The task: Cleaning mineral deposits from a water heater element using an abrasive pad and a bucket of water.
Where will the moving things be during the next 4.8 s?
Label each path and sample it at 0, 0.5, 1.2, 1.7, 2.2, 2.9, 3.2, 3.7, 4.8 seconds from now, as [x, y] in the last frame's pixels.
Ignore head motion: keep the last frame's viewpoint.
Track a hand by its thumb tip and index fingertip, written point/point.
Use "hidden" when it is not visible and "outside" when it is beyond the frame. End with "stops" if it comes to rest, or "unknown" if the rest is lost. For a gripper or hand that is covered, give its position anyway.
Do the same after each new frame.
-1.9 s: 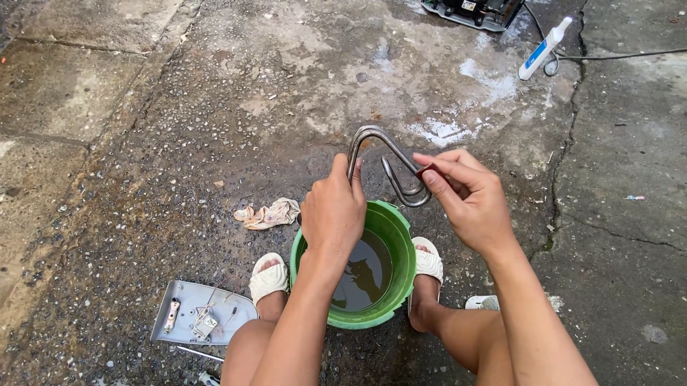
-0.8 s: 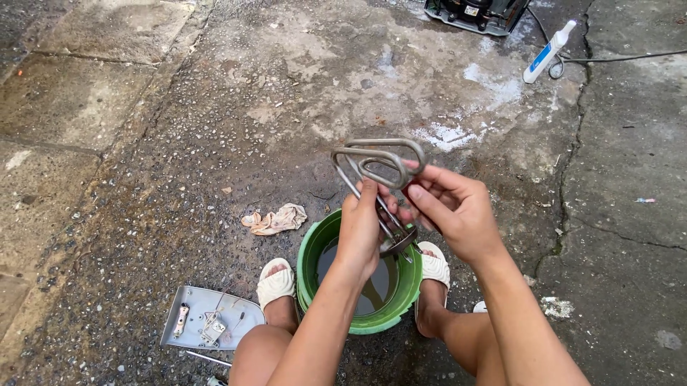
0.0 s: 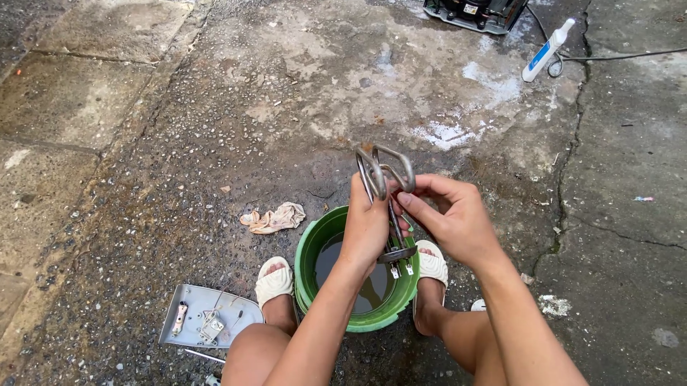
metal water heater element: [386, 195] [381, 196] [367, 186] [383, 182] [393, 204] [383, 196] [383, 195] [387, 201] [374, 185]
dark red abrasive pad: [401, 195] [391, 201] [383, 188] [389, 199] [389, 223] [376, 181] [383, 184] hidden hidden
left hand: [384, 179]/[387, 179] [370, 171]/[381, 174] [353, 181]/[353, 176] [365, 182]/[365, 168] [361, 159]/[363, 145] [335, 157]/[350, 174] [328, 160]/[346, 174] [338, 156]/[348, 180] [326, 161]/[336, 183]
right hand: [398, 203]/[390, 187] [386, 188]/[378, 188] [376, 194]/[377, 188] [376, 173]/[374, 166] [378, 183]/[369, 185] [370, 184]/[403, 153] [377, 181]/[394, 147] [379, 198]/[361, 174] [373, 172]/[395, 140]

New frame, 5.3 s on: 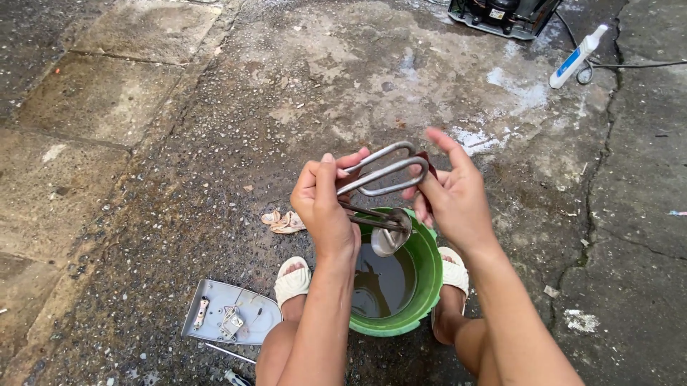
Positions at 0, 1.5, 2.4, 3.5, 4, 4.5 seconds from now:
metal water heater element: [381, 189] [383, 254] [385, 254] [368, 258] [386, 202] [402, 195]
dark red abrasive pad: [423, 168] [392, 279] [381, 260] [391, 255] [407, 230] [423, 205]
left hand: [326, 158]/[337, 181] [397, 167]/[386, 204] [387, 181]/[387, 209] [393, 187]/[382, 214] [394, 181]/[394, 186] [393, 194]/[395, 156]
right hand: [418, 162]/[442, 128] [399, 278]/[394, 281] [388, 250]/[384, 246] [377, 264]/[369, 258] [380, 209]/[371, 216] [418, 173]/[405, 180]

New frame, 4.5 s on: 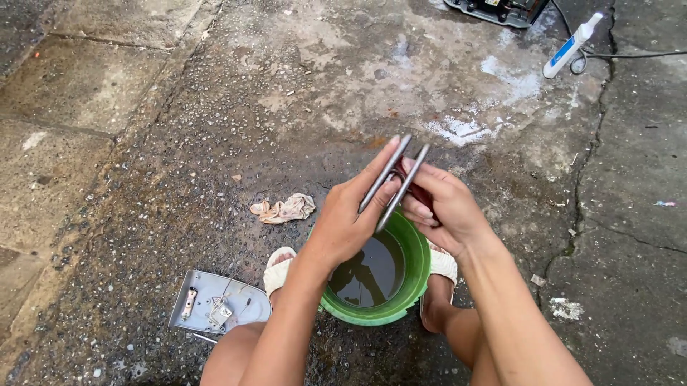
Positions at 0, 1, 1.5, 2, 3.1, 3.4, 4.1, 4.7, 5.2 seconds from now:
metal water heater element: [395, 182] [393, 168] [415, 159] [430, 177] [407, 164] [392, 165] [398, 173] [400, 172] [412, 192]
dark red abrasive pad: [416, 193] [391, 201] [377, 205] [376, 202] [425, 185] [417, 171] [408, 177] [418, 180] [418, 187]
left hand: [386, 182]/[388, 141] [351, 159]/[374, 149] [347, 148]/[362, 165] [366, 147]/[378, 165] [380, 162]/[385, 173] [371, 165]/[385, 183] [372, 168]/[392, 185] [382, 164]/[385, 196] [403, 189]/[404, 194]
right hand: [412, 160]/[399, 167] [399, 169]/[390, 173] [375, 205]/[369, 176] [378, 206]/[382, 186] [402, 180]/[400, 155] [406, 159]/[404, 162] [413, 170]/[404, 166] [423, 182]/[424, 172] [422, 182]/[424, 175]

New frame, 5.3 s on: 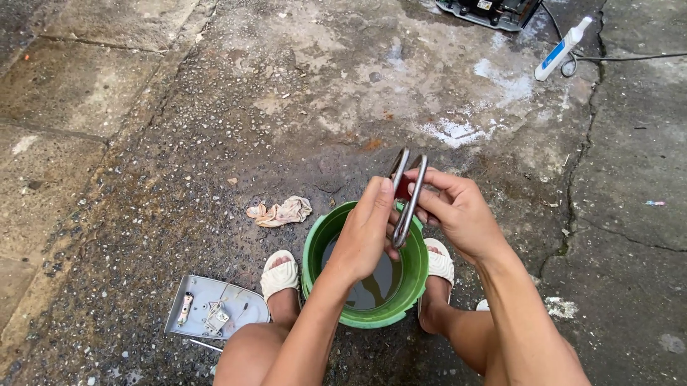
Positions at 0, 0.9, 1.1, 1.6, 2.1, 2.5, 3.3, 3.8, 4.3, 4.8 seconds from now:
metal water heater element: [405, 195] [391, 200] [384, 195] [387, 197] [392, 199] [389, 199] [391, 200] [387, 196] [390, 198] [372, 188]
dark red abrasive pad: [405, 189] [412, 197] [399, 193] [395, 197] [400, 188] [392, 188] [390, 188] [390, 183] [395, 188] [446, 162]
left hand: [386, 184]/[399, 201] [370, 180]/[401, 201] [369, 181]/[401, 195] [364, 176]/[399, 202] [369, 167]/[404, 195] [366, 166]/[405, 194] [357, 166]/[403, 196] [355, 160]/[403, 195] [359, 163]/[403, 193] [338, 170]/[387, 196]
right hand: [415, 187]/[409, 175] [413, 195]/[424, 183] [423, 201]/[416, 191] [424, 202]/[422, 192] [424, 194]/[424, 186] [415, 193]/[416, 184] [413, 194]/[415, 186] [413, 192]/[414, 189] [411, 189]/[412, 187] [471, 178]/[475, 166]

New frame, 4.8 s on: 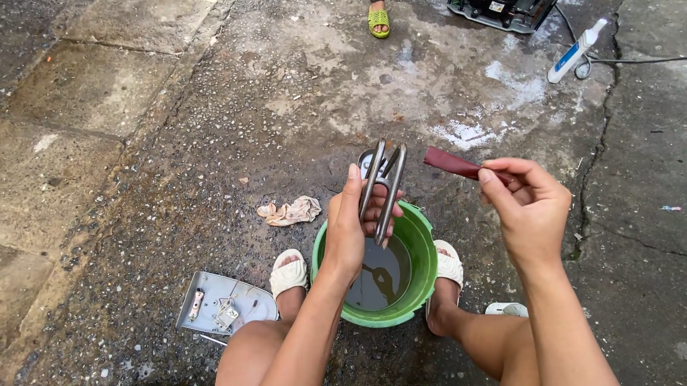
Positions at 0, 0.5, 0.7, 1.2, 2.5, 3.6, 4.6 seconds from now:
metal water heater element: [381, 189] [389, 180] [389, 181] [404, 186] [390, 173] [379, 228] [393, 179]
dark red abrasive pad: [456, 164] [475, 167] [475, 167] [486, 180] [451, 200] [446, 192] [416, 204]
left hand: [347, 170]/[396, 197] [377, 168]/[403, 163] [395, 183]/[409, 169] [405, 171]/[409, 189] [382, 171]/[381, 175] [338, 144]/[377, 172] [338, 147]/[367, 165]
right hand: [481, 180]/[485, 168] [516, 160]/[512, 155] [516, 160]/[512, 155] [523, 158]/[506, 163] [412, 203]/[412, 197] [486, 151]/[435, 166] [395, 188]/[399, 198]

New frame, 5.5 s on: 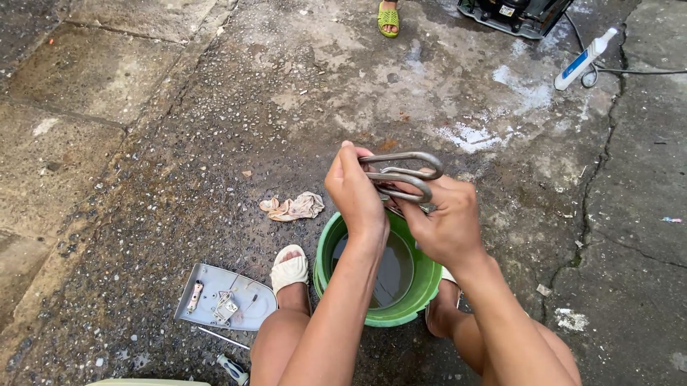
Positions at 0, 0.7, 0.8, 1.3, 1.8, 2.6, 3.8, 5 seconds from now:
metal water heater element: [401, 178] [400, 182] [403, 177] [405, 179] [394, 182] [394, 190] [401, 189] [403, 196]
dark red abrasive pad: hidden [398, 208] [397, 205] [407, 215] [405, 216] hidden hidden [433, 178]
left hand: [350, 144]/[375, 158] [354, 141]/[378, 157] [353, 142]/[377, 156] [355, 138]/[378, 154] [346, 140]/[372, 157] [346, 146]/[369, 161] [357, 146]/[376, 159] [377, 138]/[381, 162]
right hand: [392, 197]/[380, 191] [392, 197]/[387, 203] [394, 189]/[389, 191] [399, 192]/[386, 194] [403, 203]/[389, 192] [401, 200]/[383, 197] [405, 194]/[382, 182] [434, 181]/[430, 149]

